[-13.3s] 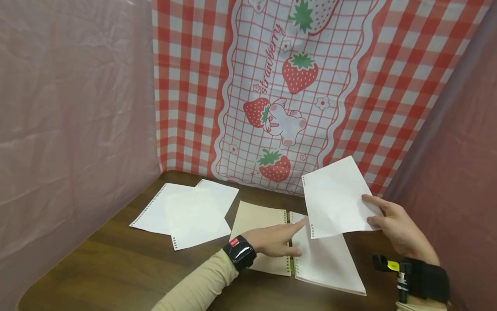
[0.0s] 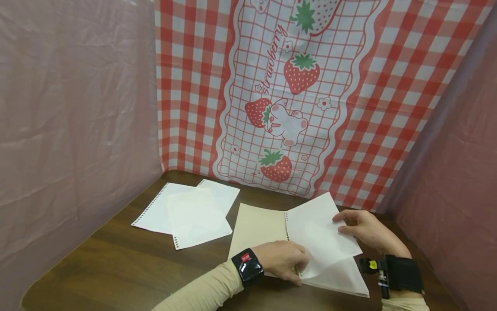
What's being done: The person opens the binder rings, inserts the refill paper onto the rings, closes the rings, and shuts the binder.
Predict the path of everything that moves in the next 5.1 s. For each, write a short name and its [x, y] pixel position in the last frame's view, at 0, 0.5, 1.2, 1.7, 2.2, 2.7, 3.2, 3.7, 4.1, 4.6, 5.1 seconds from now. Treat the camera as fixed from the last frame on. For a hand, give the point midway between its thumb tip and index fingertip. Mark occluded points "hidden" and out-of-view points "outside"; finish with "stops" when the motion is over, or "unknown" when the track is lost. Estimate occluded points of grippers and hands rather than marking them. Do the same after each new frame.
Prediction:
white punched refill sheet: [321, 236] [325, 240] [326, 243] [326, 242] [327, 241] [327, 242] [327, 243] [327, 246] [326, 247] [324, 253] [323, 253]
left hand: [303, 277] [304, 279] [304, 279] [301, 277] [301, 276] [304, 275] [304, 278] [305, 275] [307, 272] [304, 253] [303, 265]
right hand: [338, 225] [341, 225] [344, 226] [345, 228] [346, 228] [345, 227] [345, 228] [345, 235] [347, 234] [324, 232] [299, 244]

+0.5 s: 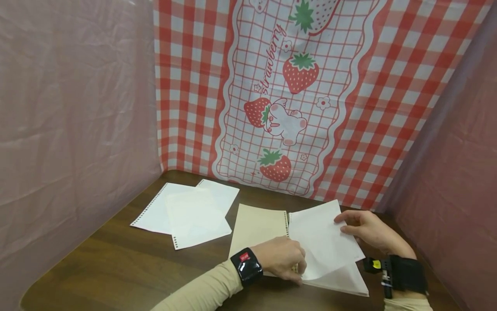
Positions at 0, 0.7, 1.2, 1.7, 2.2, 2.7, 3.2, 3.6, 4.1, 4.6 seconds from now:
white punched refill sheet: [324, 239] [326, 243] [326, 242] [326, 241] [326, 242] [327, 242] [326, 246] [325, 247] [323, 252] [322, 253]
left hand: [303, 279] [304, 279] [300, 276] [301, 275] [303, 275] [303, 277] [304, 275] [306, 271] [303, 253] [302, 264]
right hand: [340, 225] [343, 225] [344, 227] [345, 228] [344, 226] [344, 228] [344, 234] [347, 233] [324, 232] [299, 244]

